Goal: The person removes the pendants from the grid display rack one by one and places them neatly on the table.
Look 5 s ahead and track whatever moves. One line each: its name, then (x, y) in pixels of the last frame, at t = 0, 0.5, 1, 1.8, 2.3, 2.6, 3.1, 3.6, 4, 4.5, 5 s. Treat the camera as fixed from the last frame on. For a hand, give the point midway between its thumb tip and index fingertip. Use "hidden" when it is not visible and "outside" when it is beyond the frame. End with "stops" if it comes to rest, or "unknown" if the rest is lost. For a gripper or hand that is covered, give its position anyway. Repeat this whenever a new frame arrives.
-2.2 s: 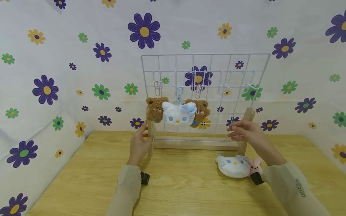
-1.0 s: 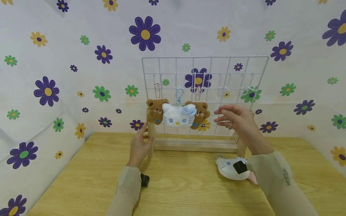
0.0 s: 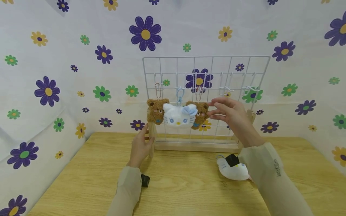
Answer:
brown teddy bear pendant: (201, 115) (201, 115) (201, 115) (201, 115) (201, 115) (202, 114) (202, 114) (203, 117) (205, 118) (205, 120) (209, 122)
right hand: (211, 102) (209, 99) (208, 96) (204, 94) (202, 94) (201, 96) (202, 95) (203, 95) (203, 94) (204, 95) (207, 97)

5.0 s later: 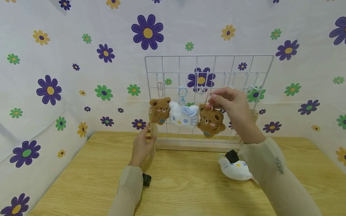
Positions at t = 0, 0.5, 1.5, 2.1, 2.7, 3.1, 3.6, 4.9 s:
brown teddy bear pendant: (211, 122) (213, 128) (212, 134) (213, 139) (213, 145) (211, 148) (211, 151) (213, 165)
right hand: (210, 96) (213, 103) (213, 111) (213, 115) (213, 119) (212, 122) (211, 126) (208, 137)

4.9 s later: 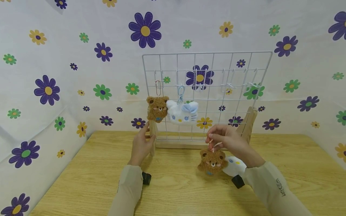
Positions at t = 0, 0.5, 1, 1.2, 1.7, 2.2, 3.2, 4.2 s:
brown teddy bear pendant: (212, 163) (210, 167) (209, 163) (206, 165) (204, 168) stops
right hand: (207, 136) (205, 140) (204, 138) (201, 142) (201, 142) (208, 130) (210, 109) (202, 98)

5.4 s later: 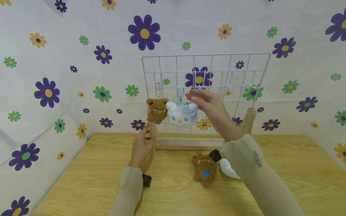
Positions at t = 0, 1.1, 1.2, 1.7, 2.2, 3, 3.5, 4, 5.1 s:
white Hello Kitty pendant: (182, 114) (180, 115) (181, 116) (181, 118) (182, 126) (184, 131) (185, 134) (186, 138) (186, 145)
right hand: (191, 95) (183, 94) (184, 95) (182, 95) (182, 103) (185, 107) (186, 111) (187, 114) (187, 121)

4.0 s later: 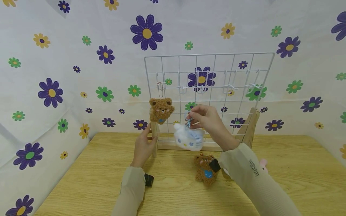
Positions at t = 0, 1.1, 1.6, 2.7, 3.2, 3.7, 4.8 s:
white Hello Kitty pendant: (188, 138) (188, 145) (188, 150) (186, 159) (185, 164) (183, 170) (185, 167)
right hand: (190, 114) (189, 121) (189, 126) (187, 135) (184, 141) (182, 146) (184, 145)

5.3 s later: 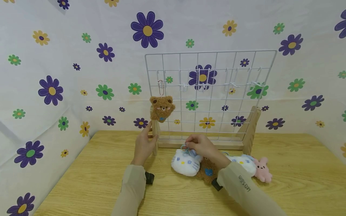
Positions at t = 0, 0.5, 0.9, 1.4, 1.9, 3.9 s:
right hand: (186, 143) (191, 128) (192, 120) (188, 111) (185, 106) unknown

